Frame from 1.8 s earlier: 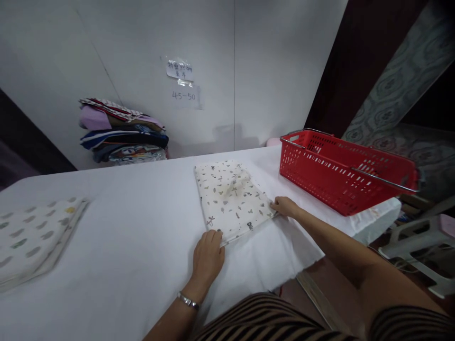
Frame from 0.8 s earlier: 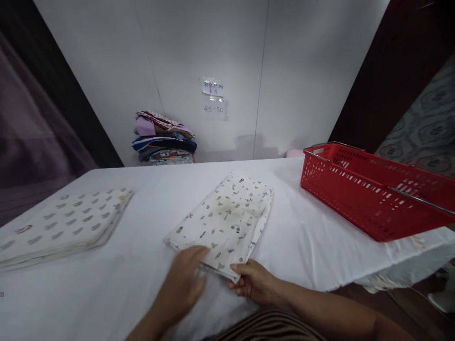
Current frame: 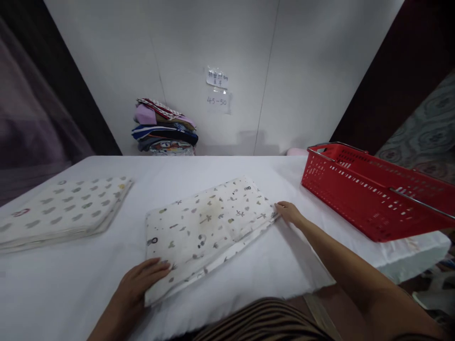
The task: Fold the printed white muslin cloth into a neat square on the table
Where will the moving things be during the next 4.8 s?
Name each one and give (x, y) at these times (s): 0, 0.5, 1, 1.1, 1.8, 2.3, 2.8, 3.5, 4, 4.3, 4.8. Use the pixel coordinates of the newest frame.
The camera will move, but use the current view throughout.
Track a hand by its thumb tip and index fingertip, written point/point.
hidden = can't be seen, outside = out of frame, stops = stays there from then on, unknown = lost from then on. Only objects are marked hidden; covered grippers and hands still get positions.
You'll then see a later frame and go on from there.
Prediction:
printed white muslin cloth: (210, 232) (212, 233) (212, 235) (213, 234) (216, 200) (216, 196) (216, 198) (216, 199) (221, 199) (223, 199) (219, 200)
left hand: (147, 287)/(167, 272) (137, 256)/(145, 247) (159, 217)/(153, 218) (158, 214)/(155, 216) (191, 196)/(189, 191) (194, 223)/(201, 215) (195, 224)/(199, 224) (193, 227)/(197, 224) (187, 230)/(191, 229) (189, 233)/(194, 231) (166, 234)/(169, 236)
right hand: (275, 204)/(274, 208) (254, 191)/(257, 191) (241, 185)/(245, 181) (243, 184)/(245, 181) (253, 182)/(251, 178) (241, 211)/(234, 208) (246, 205)/(240, 205) (262, 207)/(256, 204) (266, 208)/(261, 206) stops

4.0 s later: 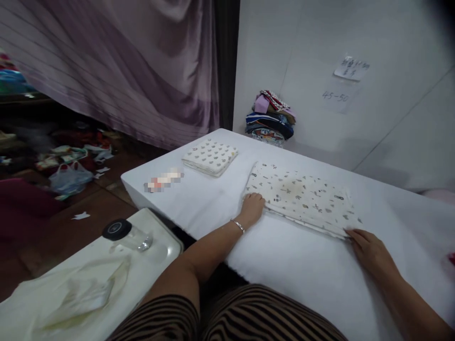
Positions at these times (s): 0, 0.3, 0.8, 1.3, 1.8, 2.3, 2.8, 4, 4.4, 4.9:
printed white muslin cloth: (300, 197) (301, 198) (298, 196) (296, 193) (290, 192) (288, 192) (291, 192) (295, 194) stops
left hand: (262, 204)/(264, 205) (262, 207)/(265, 208) (249, 197)/(249, 200) (251, 194)/(245, 190) (245, 189)/(240, 182) (245, 189)/(239, 181) (249, 190)/(245, 183) (288, 212)/(291, 211) (286, 213)/(289, 209) (261, 192)/(264, 192)
right hand: (353, 239)/(344, 233) (354, 241)/(344, 235) (353, 240)/(344, 230) (340, 236)/(333, 224) (371, 238)/(364, 233) (355, 228)/(363, 236) (357, 231)/(357, 231) (315, 225)/(310, 223) (316, 224)/(311, 217) (341, 222)/(334, 216)

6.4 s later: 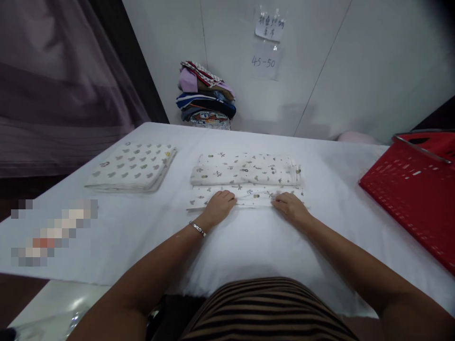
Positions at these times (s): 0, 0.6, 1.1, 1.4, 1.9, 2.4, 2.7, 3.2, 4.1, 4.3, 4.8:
left hand: (234, 202)/(234, 204) (232, 205)/(235, 205) (230, 213)/(235, 213) (230, 215)/(237, 213) (233, 215)/(237, 214) (233, 216)/(236, 215) (231, 215)/(236, 215) (229, 215)/(236, 212) (231, 214)/(230, 212) (229, 211)/(225, 213) (196, 202)/(192, 201)
right hand: (276, 204)/(271, 204) (286, 207)/(277, 202) (291, 217)/(280, 210) (262, 195)/(255, 196) (249, 197)/(243, 197) (238, 205)/(231, 201) (279, 195)/(272, 192) (316, 200)/(310, 197) (310, 206)/(309, 208) stops

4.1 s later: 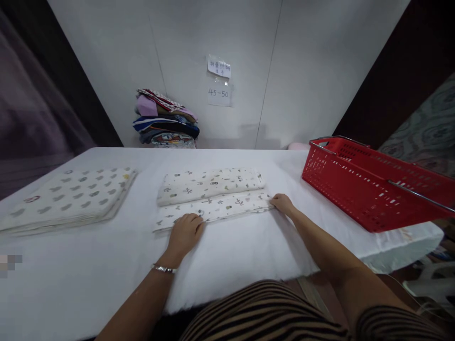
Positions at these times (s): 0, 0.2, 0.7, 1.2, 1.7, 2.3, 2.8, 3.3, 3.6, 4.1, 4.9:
left hand: (203, 223)/(203, 223) (201, 220)/(198, 225) (166, 220)/(161, 221) (161, 222)/(158, 218) (175, 217)/(171, 211) (188, 222)/(181, 212) (180, 192)/(178, 187) (188, 191)/(189, 190) (183, 212)/(187, 215) (182, 222)/(186, 222) (197, 220)/(204, 218)
right hand: (272, 202)/(272, 204) (271, 203)/(271, 204) (272, 205)/(272, 206) (273, 204)/(271, 200) (260, 204)/(256, 195) (254, 208)/(257, 198) (257, 178)/(254, 173) (254, 183)/(249, 183) (261, 199)/(258, 200) (264, 206)/(260, 208) (263, 210)/(258, 210)

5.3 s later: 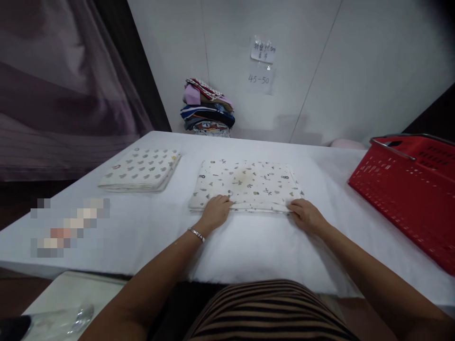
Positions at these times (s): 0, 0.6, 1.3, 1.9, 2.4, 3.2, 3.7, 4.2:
left hand: (227, 208)/(233, 206) (236, 210)/(237, 211) (193, 203)/(194, 207) (213, 199)/(208, 190) (213, 201)/(210, 191) (217, 170)/(210, 165) (217, 170)/(211, 164) unknown
right hand: (294, 212)/(286, 209) (273, 213)/(266, 210) (295, 217)/(289, 211) (284, 206)/(283, 197) (277, 183)/(280, 177) (271, 173)/(274, 168) (272, 173)/(276, 167) (267, 170)/(272, 165)

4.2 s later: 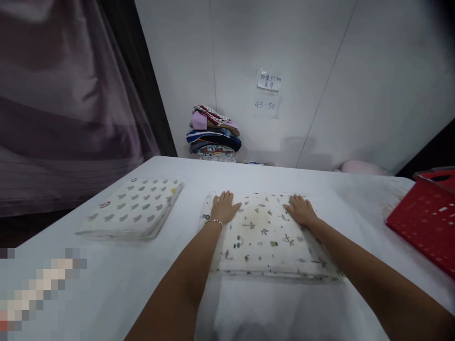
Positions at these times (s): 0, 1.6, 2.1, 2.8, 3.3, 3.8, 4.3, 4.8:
printed white muslin cloth: (266, 232) (265, 232) (268, 234) (293, 229) (294, 230) stops
right hand: (283, 205)/(288, 197) (263, 249)/(261, 228) (249, 254)/(248, 231) (321, 223)/(307, 224) (307, 225)/(306, 219) (321, 229)/(322, 218) (307, 207)/(314, 196) (308, 204)/(314, 198)

